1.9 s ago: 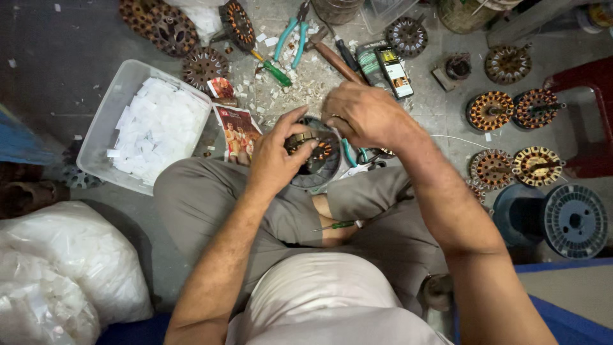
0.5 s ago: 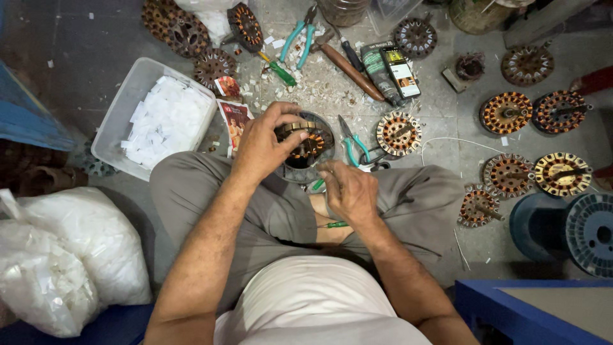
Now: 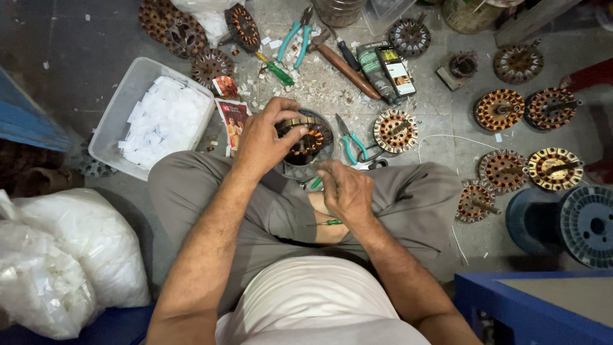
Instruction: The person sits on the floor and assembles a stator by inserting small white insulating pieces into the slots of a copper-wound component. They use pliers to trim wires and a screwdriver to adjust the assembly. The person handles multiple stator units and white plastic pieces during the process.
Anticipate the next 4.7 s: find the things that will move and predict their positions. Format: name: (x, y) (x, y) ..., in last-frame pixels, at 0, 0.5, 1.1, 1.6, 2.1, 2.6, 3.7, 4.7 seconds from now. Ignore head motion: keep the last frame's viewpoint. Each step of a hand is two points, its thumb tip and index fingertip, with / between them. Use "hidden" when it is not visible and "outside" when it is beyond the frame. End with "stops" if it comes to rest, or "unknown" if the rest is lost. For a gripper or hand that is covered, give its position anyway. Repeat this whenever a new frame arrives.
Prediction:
left hand: (304, 130)/(293, 106) (291, 133)/(277, 115) (318, 209)/(319, 202) (289, 167)/(297, 163) (296, 145)/(302, 135) stops
right hand: (321, 171)/(321, 167) (323, 197)/(327, 191) (366, 187)/(357, 173) (347, 186)/(341, 179) (346, 185)/(346, 178) (313, 158)/(322, 139) (314, 142)/(315, 143) (309, 147)/(314, 144)

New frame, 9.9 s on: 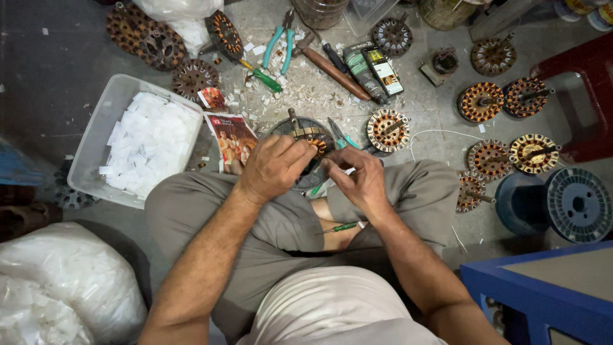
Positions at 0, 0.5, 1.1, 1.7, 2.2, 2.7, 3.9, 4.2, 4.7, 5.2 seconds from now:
left hand: (308, 161)/(313, 149) (308, 158)/(311, 147) (308, 155)/(307, 150) (304, 159)/(307, 148) (311, 136)/(310, 121) (310, 135)/(308, 122) (299, 135)/(305, 131) (299, 134)/(305, 130) (300, 133)/(305, 129) (301, 164)/(294, 160)
right hand: (326, 163)/(330, 160) (323, 156)/(323, 151) (324, 125)/(328, 120) (300, 124)/(298, 118) (302, 101)/(303, 96) (319, 134)/(312, 130) (331, 131)/(333, 127) (331, 143)/(334, 137) (318, 174)/(317, 168) (352, 209)/(353, 202)

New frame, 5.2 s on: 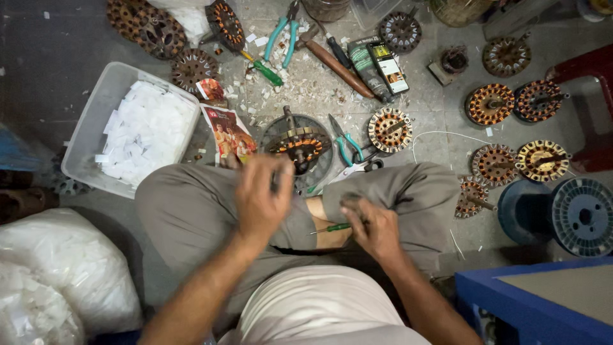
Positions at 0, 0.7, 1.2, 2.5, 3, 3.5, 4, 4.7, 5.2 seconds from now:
left hand: (290, 164)/(283, 159) (313, 224)/(314, 222) (291, 177)/(303, 168) (304, 156)/(304, 148) (293, 157)/(300, 147) (299, 157)/(306, 147) stops
right hand: (344, 211)/(346, 204) (341, 213)/(323, 204) (344, 197)/(343, 189) (313, 156)/(316, 152) (316, 154)/(317, 153) (316, 155)/(317, 153) (314, 157)/(318, 154) (309, 155)/(322, 147) (316, 159)/(318, 155)

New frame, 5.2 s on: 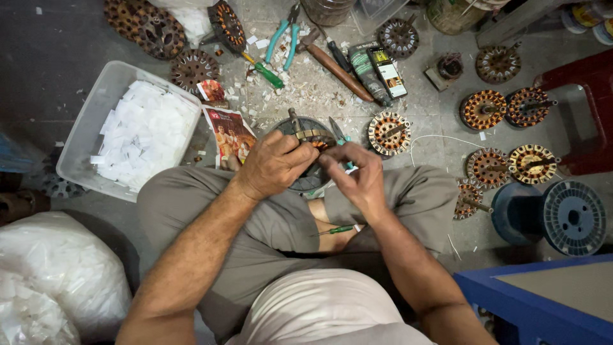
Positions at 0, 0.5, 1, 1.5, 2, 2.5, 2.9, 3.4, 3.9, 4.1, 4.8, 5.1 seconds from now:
right hand: (325, 161)/(327, 158) (321, 165)/(324, 160) (333, 166)/(337, 165) (381, 172)/(381, 173) (321, 160)/(324, 157) (322, 159)/(326, 153) (324, 155)/(327, 153) (324, 161)/(328, 161) (323, 163)/(326, 160) (326, 159)/(329, 157) stops

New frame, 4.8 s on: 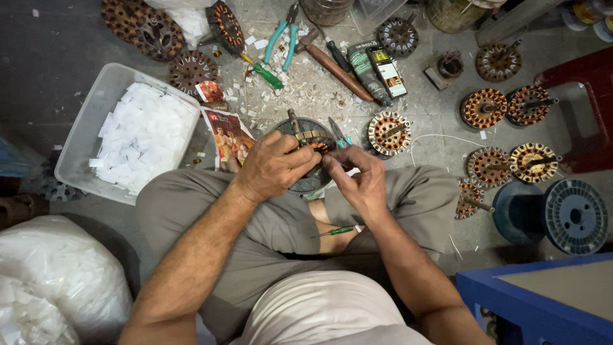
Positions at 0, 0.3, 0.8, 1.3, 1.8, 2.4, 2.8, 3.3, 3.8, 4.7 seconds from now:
grey plastic spool stand: (305, 160) (305, 160) (305, 160) (305, 160) (305, 160) (305, 160) (305, 160) (305, 160) (302, 159) (317, 148)
left hand: (308, 168)/(316, 156) (310, 166)/(315, 156) (308, 168)/(316, 156) (309, 163)/(314, 155) (309, 166)/(314, 155) (306, 165)/(311, 156) (304, 165)/(310, 153) (306, 168)/(311, 156) (270, 136)/(267, 129) (318, 177)/(308, 95)
right hand: (327, 163)/(330, 160) (329, 163)/(331, 160) (324, 170)/(326, 167) (324, 164)/(328, 160) (325, 161)/(328, 158) (333, 130)/(339, 124) (310, 124)/(313, 118) (313, 97)/(319, 96) (335, 154)/(334, 146) (309, 179)/(312, 175)

